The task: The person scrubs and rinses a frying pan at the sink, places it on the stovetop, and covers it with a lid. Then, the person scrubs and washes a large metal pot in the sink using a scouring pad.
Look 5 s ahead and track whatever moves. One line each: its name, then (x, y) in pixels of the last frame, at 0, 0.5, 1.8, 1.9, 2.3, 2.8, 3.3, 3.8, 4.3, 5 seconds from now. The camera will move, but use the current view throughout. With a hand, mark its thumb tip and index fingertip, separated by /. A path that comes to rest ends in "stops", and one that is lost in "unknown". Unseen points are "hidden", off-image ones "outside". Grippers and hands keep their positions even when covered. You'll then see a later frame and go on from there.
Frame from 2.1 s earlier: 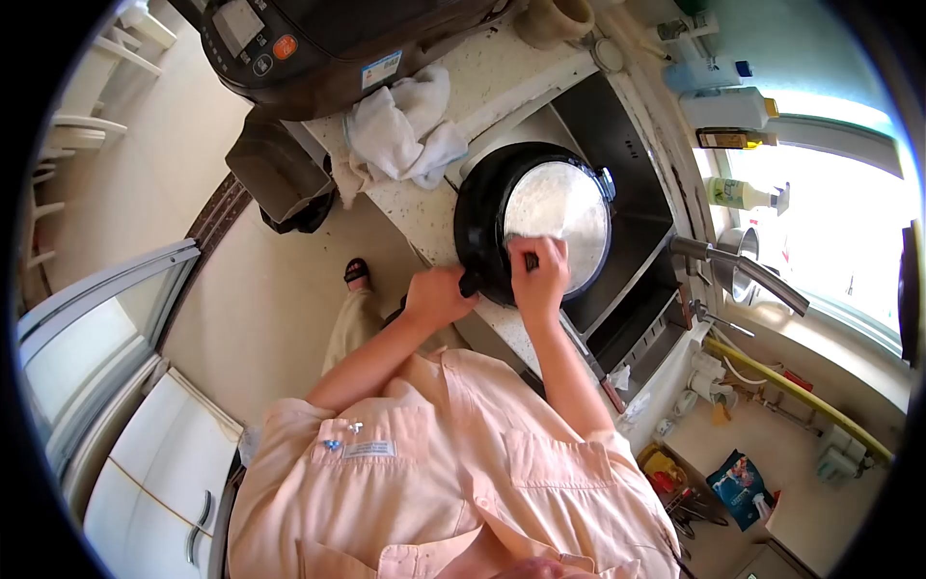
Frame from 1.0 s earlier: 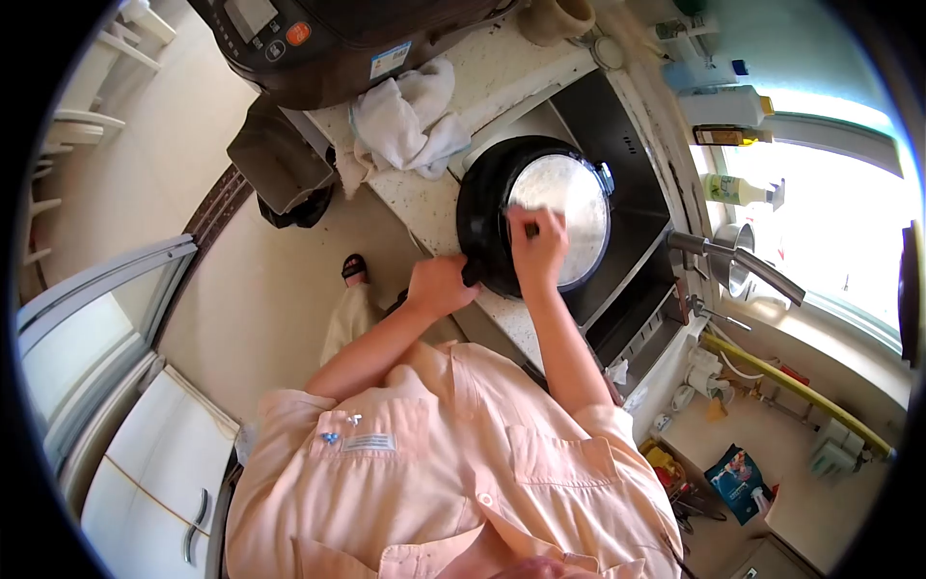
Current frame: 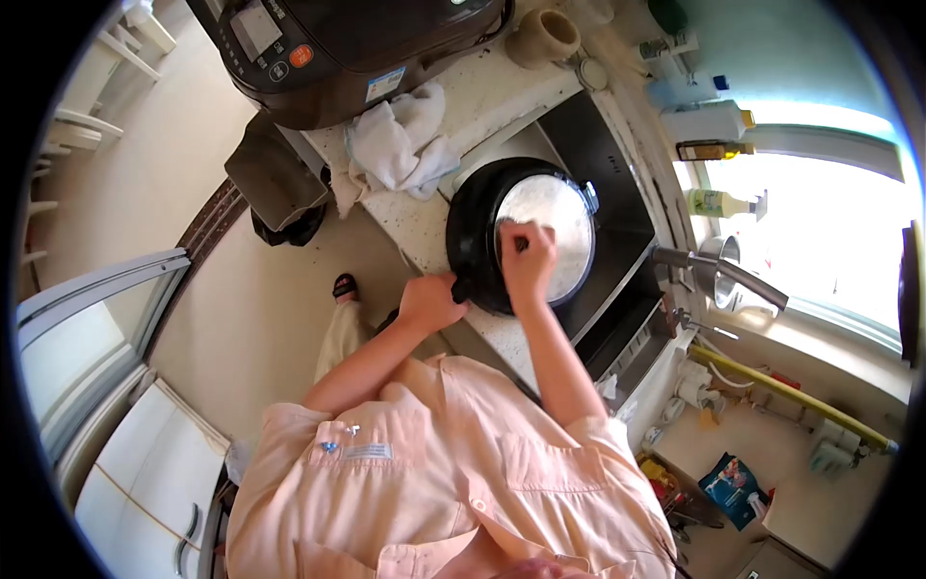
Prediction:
steel wool scouring pad: (521, 242) (532, 290) (522, 261) (523, 219) (550, 193) (534, 221) (525, 203) (521, 207) (535, 287) (592, 258)
right hand: (509, 225)/(511, 233) (522, 287)/(530, 282) (511, 250)/(509, 253) (513, 209)/(511, 211) (540, 184)/(540, 186) (527, 219)/(536, 211) (520, 199)/(520, 199) (512, 200)/(514, 201) (524, 282)/(526, 283) (587, 250)/(588, 252)

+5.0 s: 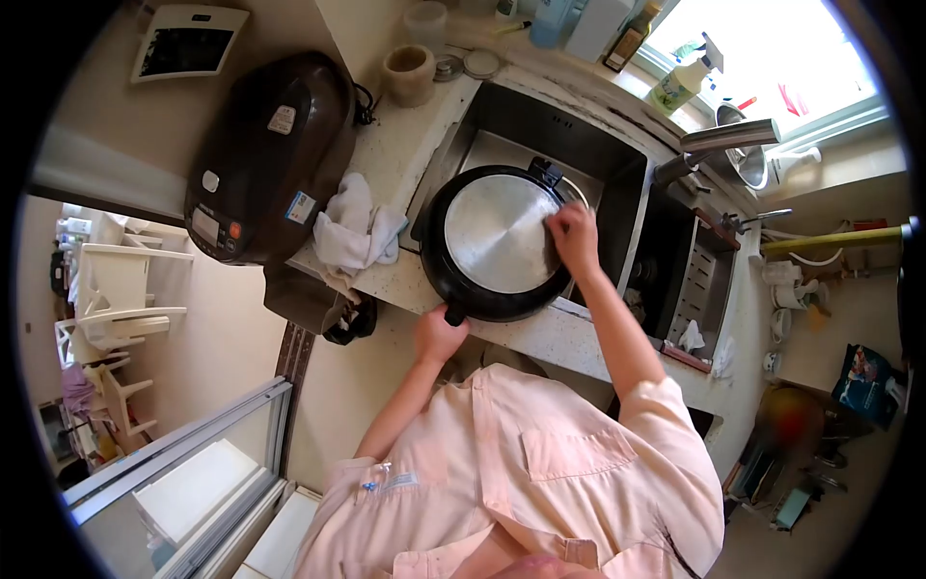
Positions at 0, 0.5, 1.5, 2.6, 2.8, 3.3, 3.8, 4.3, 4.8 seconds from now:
black frying pan with silver base: (499, 240) (499, 240) (495, 258) (491, 266) stops
steel wool scouring pad: (561, 224) (560, 203) (560, 276) (567, 254) (570, 268) (559, 245) (564, 270) (552, 233) (564, 267)
left hand: (463, 317)/(455, 315) (460, 317)/(452, 316) (440, 327)/(427, 305) (436, 332)/(418, 307) stops
right hand: (551, 221)/(554, 221) (550, 203)/(550, 198) (550, 286)/(555, 268) (557, 251)/(559, 249) (562, 261)/(563, 259) (554, 243)/(558, 244) (554, 265)/(560, 265) (543, 231)/(548, 233) (554, 266)/(559, 266)

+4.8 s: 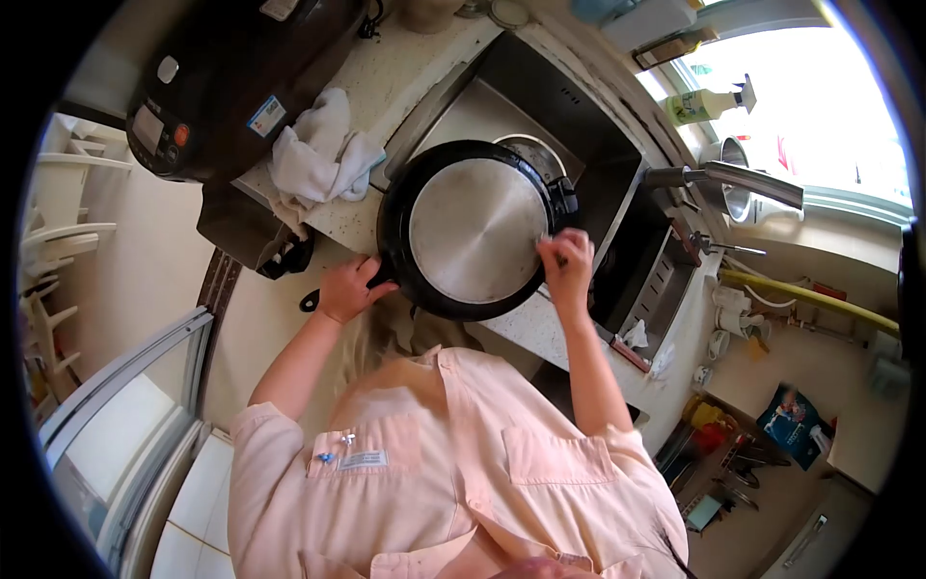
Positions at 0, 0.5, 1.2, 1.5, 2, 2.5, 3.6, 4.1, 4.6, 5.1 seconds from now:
steel wool scouring pad: (553, 248) (556, 245) (541, 251) (538, 248) (500, 293) (528, 280) (495, 294) (489, 296) (451, 283) (434, 278)
right hand: (541, 244)/(547, 246) (543, 243)/(549, 243) (531, 250)/(537, 252) (528, 248)/(536, 251) (494, 293)/(498, 296) (520, 272)/(526, 278) (498, 287)/(500, 295) (489, 293)/(491, 303) (450, 280)/(452, 282) (428, 279)/(429, 280)

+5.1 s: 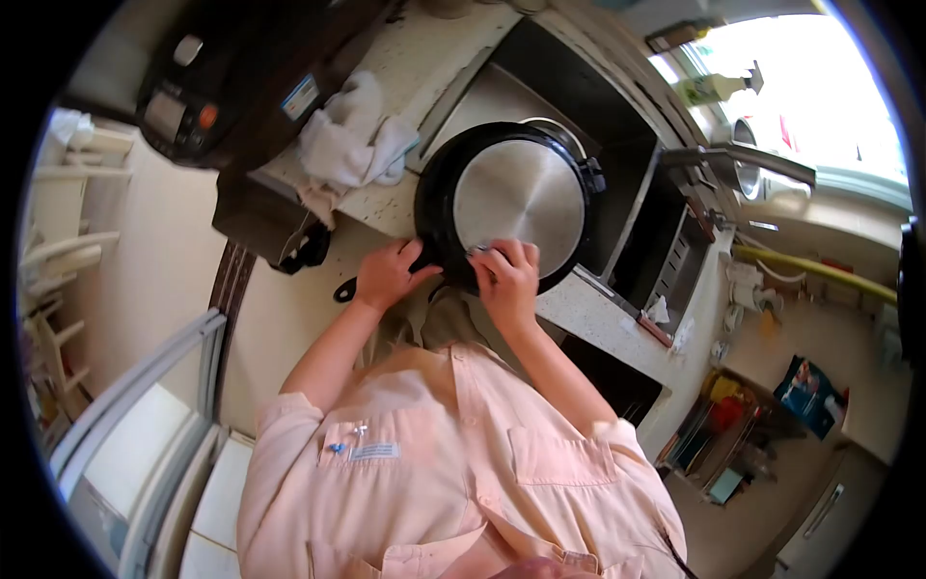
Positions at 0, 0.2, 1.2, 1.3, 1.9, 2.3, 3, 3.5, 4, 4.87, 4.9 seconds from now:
black frying pan with silver base: (508, 207) (511, 208) (485, 209) (483, 209) (492, 207) (500, 207) (499, 210) (496, 213) (507, 212) stops
steel wool scouring pad: (483, 258) (533, 176) (589, 231) (599, 200) (598, 229) (577, 235) (437, 187) hidden hidden (593, 262) (591, 261)
right hand: (477, 259)/(479, 260) (531, 172)/(534, 173) (581, 224)/(592, 224) (589, 202)/(598, 203) (592, 225)/(602, 217) (568, 242)/(577, 227) (427, 194)/(424, 186) (486, 111)/(493, 111) (551, 118)/(558, 126) (586, 254)/(596, 244) (586, 254)/(594, 245)

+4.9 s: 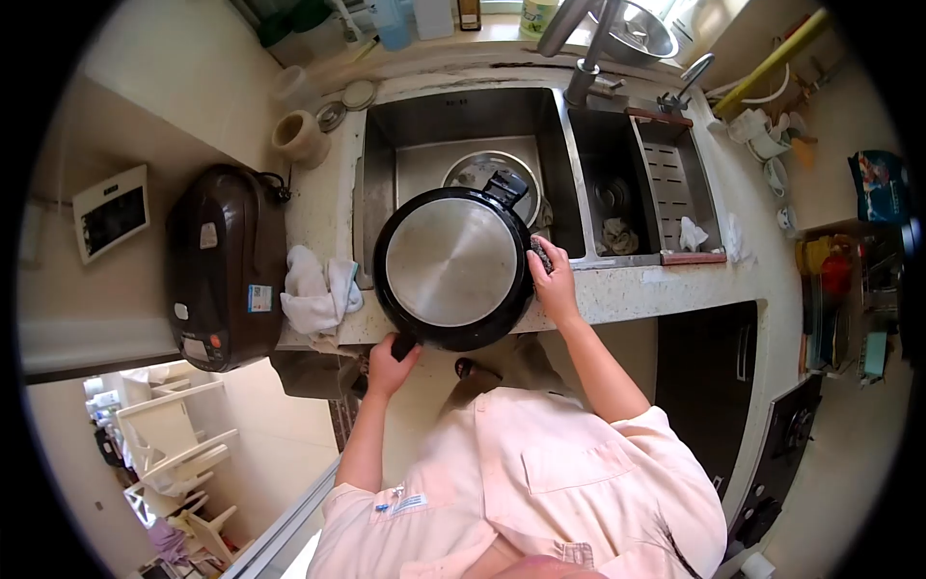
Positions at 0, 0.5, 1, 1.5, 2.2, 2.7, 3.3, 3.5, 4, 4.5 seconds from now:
black frying pan with silver base: (454, 268) (453, 263) (483, 196) (509, 183) (503, 183) (488, 220) (485, 254) (486, 260) (500, 262) (490, 265)
steel wool scouring pad: (541, 256) (549, 240) (718, 226) (577, 182) (484, 193) (541, 203) (498, 274) (520, 247) (505, 275) (535, 232)
left hand: (418, 349)/(404, 337) (421, 353)/(417, 353) (465, 271)/(459, 280) (492, 228)/(487, 234) (472, 222)/(467, 229) (485, 281)/(476, 289) (498, 334)/(490, 335) (507, 340)/(498, 340) (508, 350)/(499, 350) (503, 359)/(495, 357)
right hand: (529, 255)/(535, 240) (545, 234)/(545, 227) (711, 218)/(722, 216) (574, 191)/(578, 169) (485, 207)/(483, 189) (530, 204)/(535, 192) (498, 292)/(495, 272) (518, 243)/(515, 242) (505, 284)/(509, 279) (539, 232)/(535, 235)

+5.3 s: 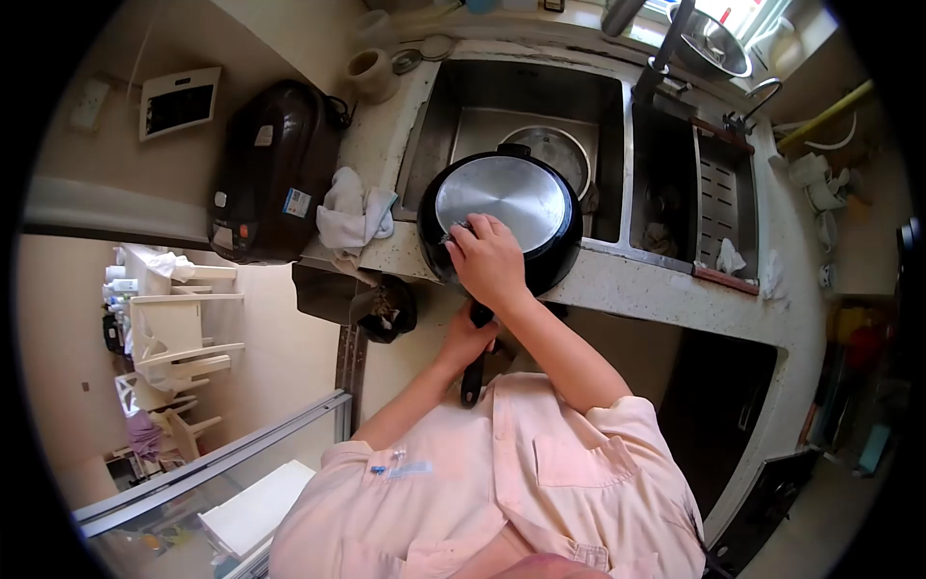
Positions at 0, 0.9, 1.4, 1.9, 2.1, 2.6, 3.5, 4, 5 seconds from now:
black frying pan with silver base: (501, 220) (493, 227) (496, 226) (498, 226) (498, 225) (497, 226) (494, 226) (495, 226) (475, 234)
steel wool scouring pad: (454, 240) (540, 216) (543, 201) (540, 193) (545, 208) (527, 186) (537, 191) (438, 227) hidden
right hand: (452, 248)/(457, 231) (537, 215)/(538, 212) (539, 201)/(541, 200) (533, 191)/(536, 191) (540, 200)/(542, 199) (523, 188)/(526, 187) (529, 192)/(532, 190) (439, 230)/(438, 232) (406, 245)/(396, 237)

